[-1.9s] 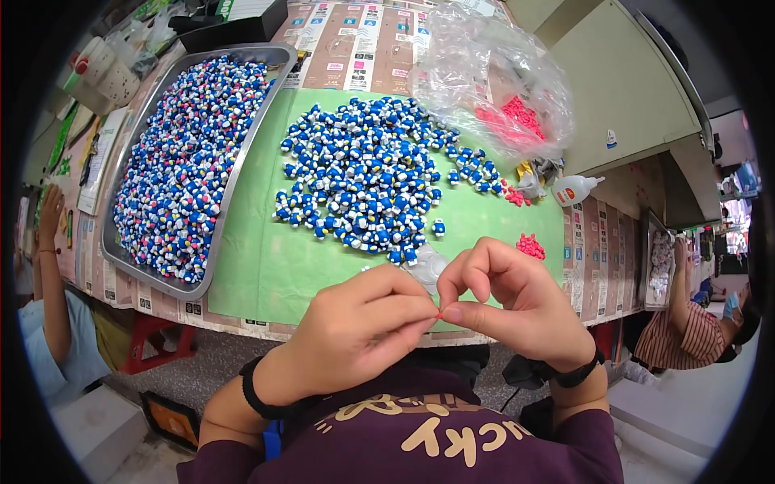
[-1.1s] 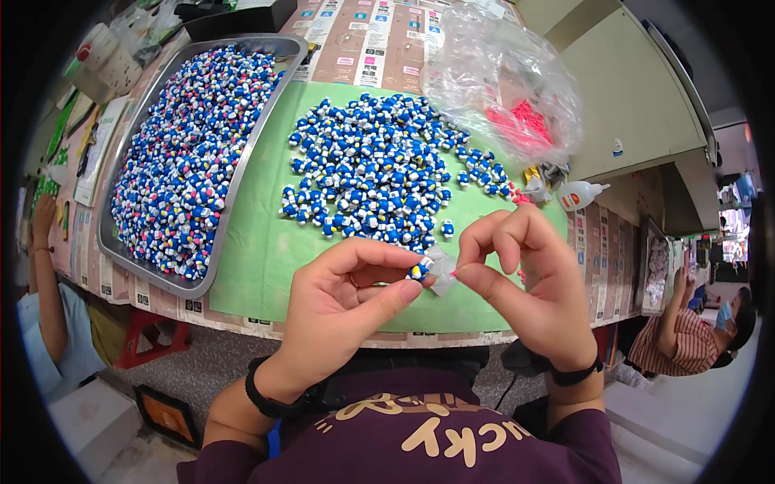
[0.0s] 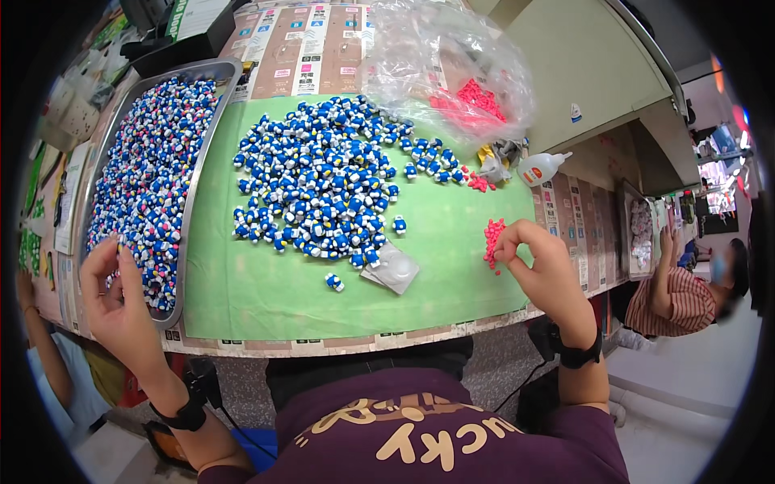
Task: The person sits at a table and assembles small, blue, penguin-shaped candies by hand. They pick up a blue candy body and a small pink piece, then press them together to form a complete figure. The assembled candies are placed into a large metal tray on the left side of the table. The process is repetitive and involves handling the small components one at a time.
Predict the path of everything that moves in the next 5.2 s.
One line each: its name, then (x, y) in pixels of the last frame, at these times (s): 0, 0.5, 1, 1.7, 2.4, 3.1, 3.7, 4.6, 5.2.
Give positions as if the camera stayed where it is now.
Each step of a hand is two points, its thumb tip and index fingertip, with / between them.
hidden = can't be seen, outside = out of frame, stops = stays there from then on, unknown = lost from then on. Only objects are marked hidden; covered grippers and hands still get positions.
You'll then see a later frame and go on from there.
blue penguin candy body: (334, 282) (337, 285) hidden hidden (364, 267) (348, 296) hidden hidden hidden
small pink candy piece: hidden hidden (414, 301) (397, 291) (375, 278) hidden hidden hidden hidden
left hand: (128, 256)/(112, 242) (333, 300)/(333, 281) (363, 298)/(377, 286) (363, 298)/(379, 276) (350, 294)/(343, 259) (336, 308)/(332, 301) (219, 234)/(214, 216) (272, 276)/(274, 260) (387, 308)/(399, 303)
right hand: (506, 253)/(512, 251) (488, 257)/(488, 258) (427, 298)/(448, 300) (433, 284)/(432, 281) (388, 284)/(430, 282) (398, 293)/(439, 274) (473, 262)/(482, 256) (477, 231)/(478, 224) (416, 312)/(428, 312)

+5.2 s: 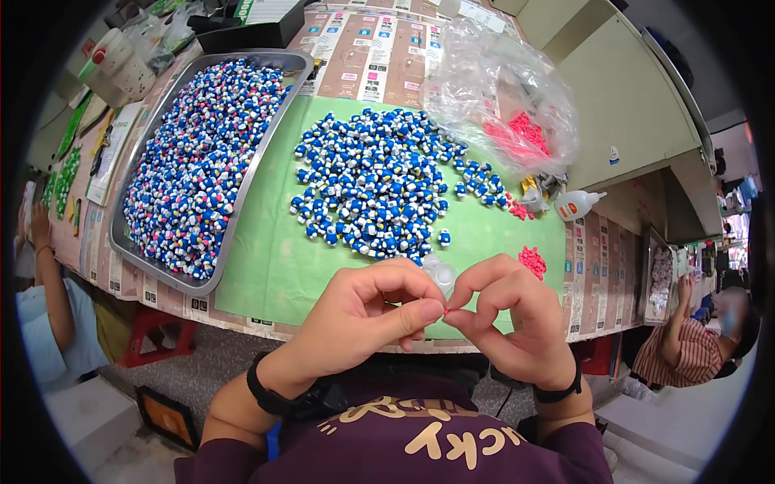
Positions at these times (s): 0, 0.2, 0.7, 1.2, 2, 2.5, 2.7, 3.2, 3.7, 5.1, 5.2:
blue penguin candy body: (354, 262) (357, 263) (363, 264) (416, 271) (247, 227) hidden hidden hidden hidden hidden hidden
small pink candy piece: (446, 312) (444, 320) (439, 304) (433, 286) hidden hidden hidden hidden hidden hidden hidden
blue penguin candy body: hidden hidden hidden hidden hidden (311, 234) (307, 232) hidden hidden (422, 273) (423, 276)
small pink candy piece: hidden hidden hidden hidden hidden hidden hidden hidden (444, 308) (432, 282) (429, 282)
left hand: (432, 309)/(442, 306) (433, 316)/(437, 316) (360, 280)/(368, 251) (406, 294)/(404, 259) (248, 236)/(235, 230) (314, 246)/(313, 227) (305, 242)/(310, 225) (344, 277)/(364, 257) (433, 307)/(441, 307) (413, 297)/(411, 263) (416, 300)/(412, 272)
right hand: (456, 316)/(470, 316) (453, 324)/(478, 329) (468, 269)/(466, 264) (445, 285)/(481, 289) (510, 267)/(549, 265) (540, 263)/(547, 260) (523, 272)/(526, 270) (513, 265)/(513, 266) (452, 317)/(478, 324) (440, 289)/(470, 298) (438, 287)/(468, 299)

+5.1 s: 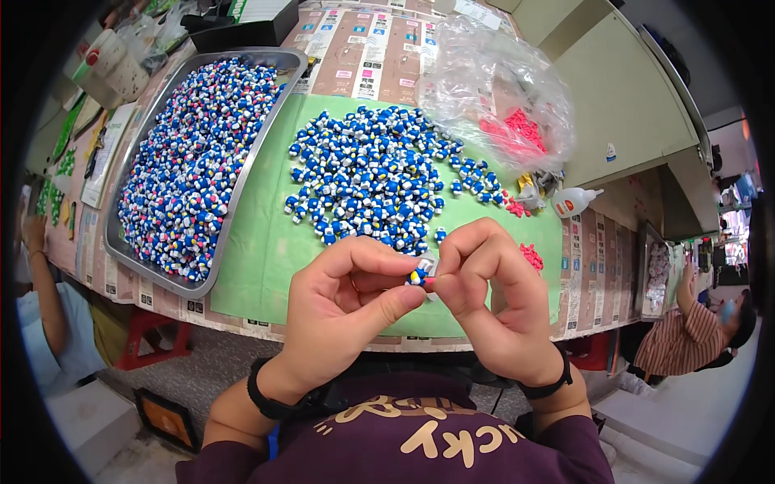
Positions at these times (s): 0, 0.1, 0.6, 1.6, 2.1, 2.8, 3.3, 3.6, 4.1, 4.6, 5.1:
blue penguin candy body: (420, 273) (421, 276) (280, 241) hidden hidden hidden hidden hidden hidden hidden hidden
blue penguin candy body: hidden hidden hidden hidden hidden hidden hidden (374, 256) (417, 269) (422, 284) (186, 204)
small pink candy piece: hidden hidden hidden hidden (440, 307) (442, 302) (446, 286) (444, 285) (441, 283) hidden hidden
left hand: (412, 297)/(408, 263) (414, 301)/(409, 272) (277, 249)/(272, 249) (272, 223)/(278, 208) (430, 302)/(443, 300) (431, 298)/(434, 304) (416, 287)/(433, 277) (368, 271)/(375, 242) (410, 294)/(407, 261) (418, 303)/(415, 286) (192, 214)/(183, 205)
right hand: (438, 289)/(469, 298) (436, 287)/(466, 299) (475, 267)/(511, 253) (511, 268)/(514, 266) (448, 310)/(469, 315) (449, 322)/(458, 313) (464, 293)/(468, 288) (476, 268)/(466, 268) (450, 279)/(478, 296) (424, 295)/(456, 303) (548, 246)/(569, 242)

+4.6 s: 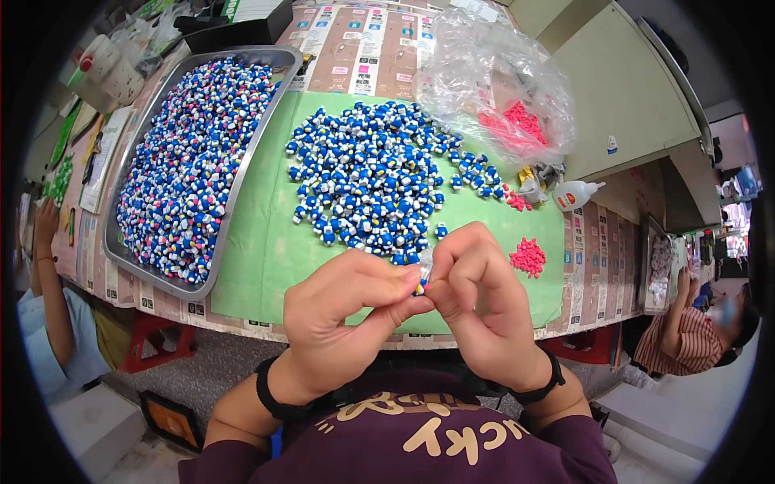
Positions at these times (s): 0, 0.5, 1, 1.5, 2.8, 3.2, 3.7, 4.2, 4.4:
blue penguin candy body: (421, 282) (183, 206) hidden hidden hidden hidden hidden hidden hidden
blue penguin candy body: hidden hidden (296, 213) hidden (382, 256) (400, 262) (419, 284) (211, 202) hidden
small pink candy piece: hidden hidden hidden hidden hidden (433, 272) (423, 285) hidden hidden
left hand: (418, 301)/(414, 284) (189, 216)/(180, 208) (297, 221)/(296, 202) (366, 271)/(369, 261) (381, 272)/(382, 239) (394, 283)/(385, 254) (415, 302)/(411, 286) (217, 206)/(208, 206) (171, 178)/(157, 164)
right hand: (424, 293)/(457, 300) (550, 240)/(571, 236) (525, 258)/(529, 255) (508, 256)/(513, 251) (468, 261)/(457, 261) (453, 262)/(473, 267) (433, 287)/(465, 288) (516, 250)/(549, 231) (546, 241)/(570, 230)

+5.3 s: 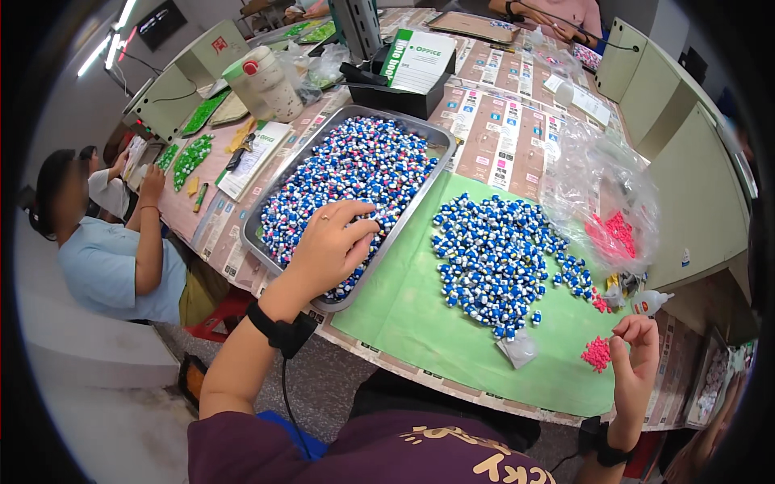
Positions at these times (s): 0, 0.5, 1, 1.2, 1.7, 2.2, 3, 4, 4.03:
blue penguin candy body: hidden hidden hidden (447, 299) (433, 297) hidden hidden (503, 332) (505, 331)
small pink candy piece: hidden hidden hidden hidden hidden hidden (528, 381) (530, 341) (528, 342)
left hand: (367, 239)/(372, 227) (352, 247)/(361, 214) (437, 301)/(447, 283) (446, 306)/(452, 290) (429, 307)/(443, 289) (485, 345)/(501, 340) (512, 384)/(521, 378) (493, 344)/(500, 323) (495, 344)/(500, 323)
right hand: (613, 341)/(628, 340) (609, 344)/(623, 341) (613, 347)/(624, 346) (614, 351)/(623, 347) (593, 356)/(594, 352) (582, 358)/(585, 357) (533, 385)/(555, 384) (539, 343)/(557, 342) (537, 344)/(560, 343)

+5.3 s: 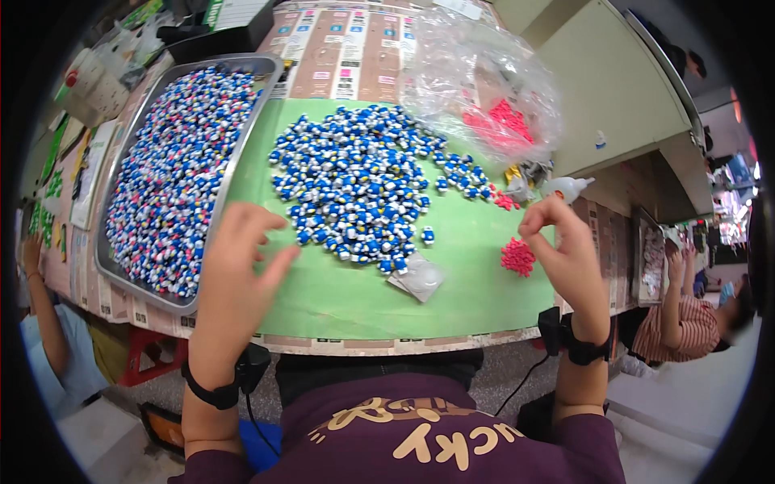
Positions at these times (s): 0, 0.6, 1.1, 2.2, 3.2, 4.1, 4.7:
blue penguin candy body: hidden (315, 255) (319, 262) hidden (409, 282) hidden hidden
left hand: (286, 251)/(281, 226) (282, 248)/(283, 235) (323, 274)/(318, 262) (368, 275)/(384, 243) (409, 305)/(403, 282) (300, 249)/(302, 223) (296, 248)/(304, 233)
right hand: (526, 231)/(534, 225) (509, 248)/(511, 244) (499, 251)/(502, 245) (466, 270)/(465, 268) (421, 289)/(453, 294) (539, 244)/(545, 239) (524, 235)/(523, 227)

